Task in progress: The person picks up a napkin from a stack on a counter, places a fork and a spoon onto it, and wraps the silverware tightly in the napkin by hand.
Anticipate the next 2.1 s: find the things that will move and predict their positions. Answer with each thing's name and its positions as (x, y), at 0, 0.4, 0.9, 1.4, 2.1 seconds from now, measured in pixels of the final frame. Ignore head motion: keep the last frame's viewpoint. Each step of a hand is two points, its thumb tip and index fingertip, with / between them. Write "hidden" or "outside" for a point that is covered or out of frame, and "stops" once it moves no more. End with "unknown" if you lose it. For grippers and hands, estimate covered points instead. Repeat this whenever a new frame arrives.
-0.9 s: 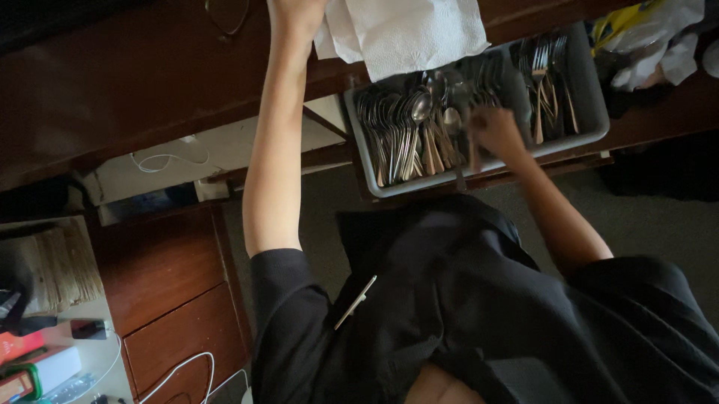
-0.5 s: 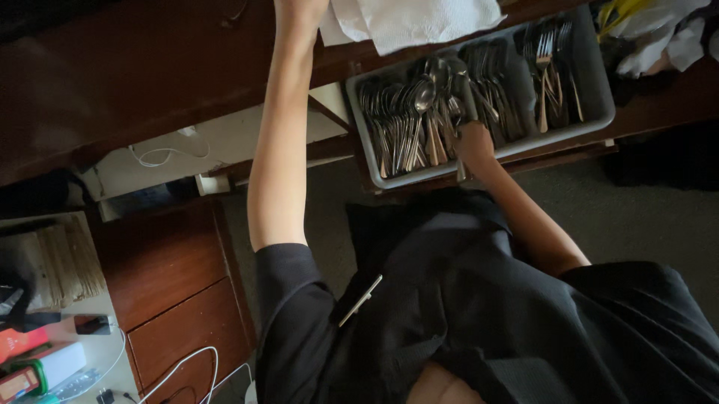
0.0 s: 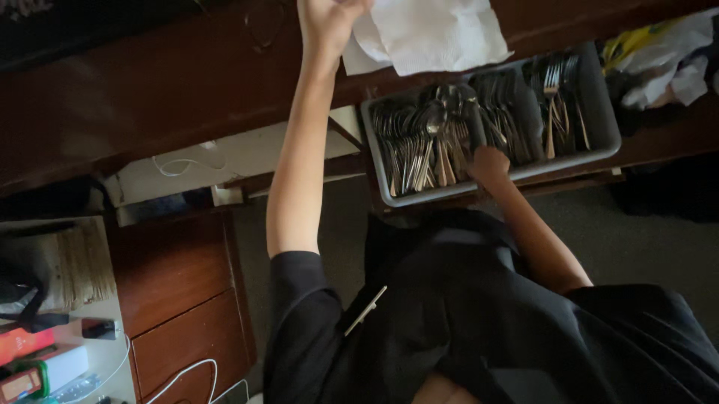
metal fork and spoon: hidden (488, 150) (437, 6) (438, 71) (415, 30)
stack of white paper napkins: (425, 34) (400, 33) (387, 25) (390, 32) (382, 33)
left hand: outside (351, 11)/outside (347, 23)/outside (349, 24)/(323, 2) (343, 22)/(317, 2)
right hand: (465, 165)/(479, 160) (494, 167)/(504, 153) (470, 50)/(465, 11) (471, 73)/(463, 52) (460, 33)/(407, 19)

